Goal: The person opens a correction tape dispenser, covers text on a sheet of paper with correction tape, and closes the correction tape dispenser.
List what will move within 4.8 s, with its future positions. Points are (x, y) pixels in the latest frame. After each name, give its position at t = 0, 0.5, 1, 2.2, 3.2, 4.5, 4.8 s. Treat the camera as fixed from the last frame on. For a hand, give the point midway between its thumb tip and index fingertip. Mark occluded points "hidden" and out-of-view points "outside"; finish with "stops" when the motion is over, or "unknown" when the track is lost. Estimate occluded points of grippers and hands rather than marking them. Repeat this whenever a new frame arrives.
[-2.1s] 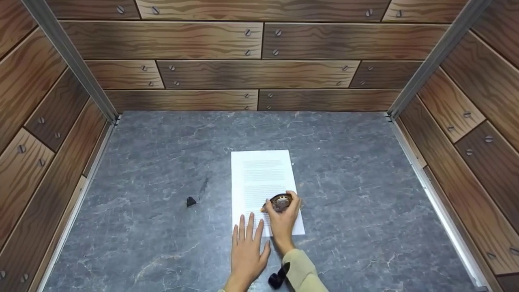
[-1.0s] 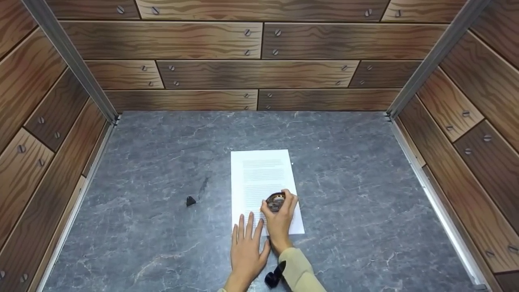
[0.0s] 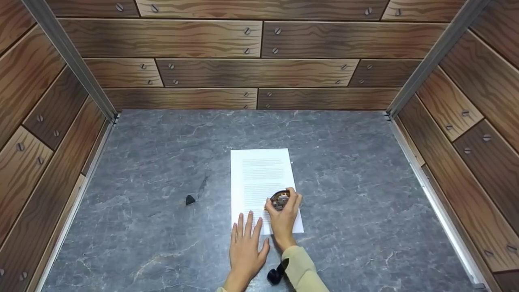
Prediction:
black and yellow correction tape dispenser: (280, 200) (283, 200) (287, 199) (286, 198) (284, 205) (267, 231) (267, 231)
left hand: (272, 230) (272, 231) (272, 230) (272, 231) (258, 224) (203, 200) (205, 200)
right hand: (284, 196) (287, 195) (292, 195) (290, 195) (294, 199) (280, 229) (280, 229)

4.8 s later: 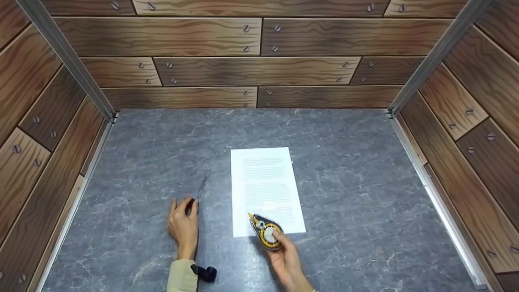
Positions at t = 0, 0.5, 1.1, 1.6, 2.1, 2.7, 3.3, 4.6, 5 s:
small black dispenser cap: (190, 205) (196, 212) (218, 213) (235, 216) (240, 219) (248, 219) (251, 218) stops
left hand: (204, 201) (215, 208) (240, 209) (252, 213) (256, 216) (260, 218) (262, 218) stops

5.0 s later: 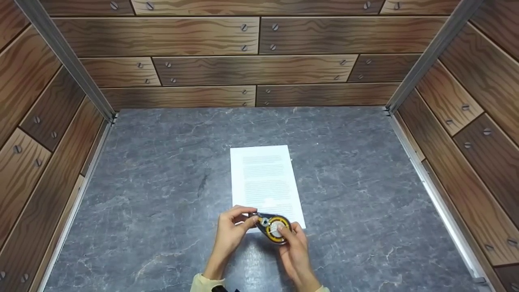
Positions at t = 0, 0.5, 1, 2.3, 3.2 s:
black and yellow correction tape dispenser: (273, 227) (274, 225) (274, 227) (312, 155) (306, 156)
small black dispenser cap: (254, 216) (255, 213) (259, 211) (307, 142) (301, 145)
left hand: (266, 216) (264, 212) (258, 208) (258, 223) unknown
right hand: (289, 229) (280, 223) (279, 227) (318, 157) (311, 159)

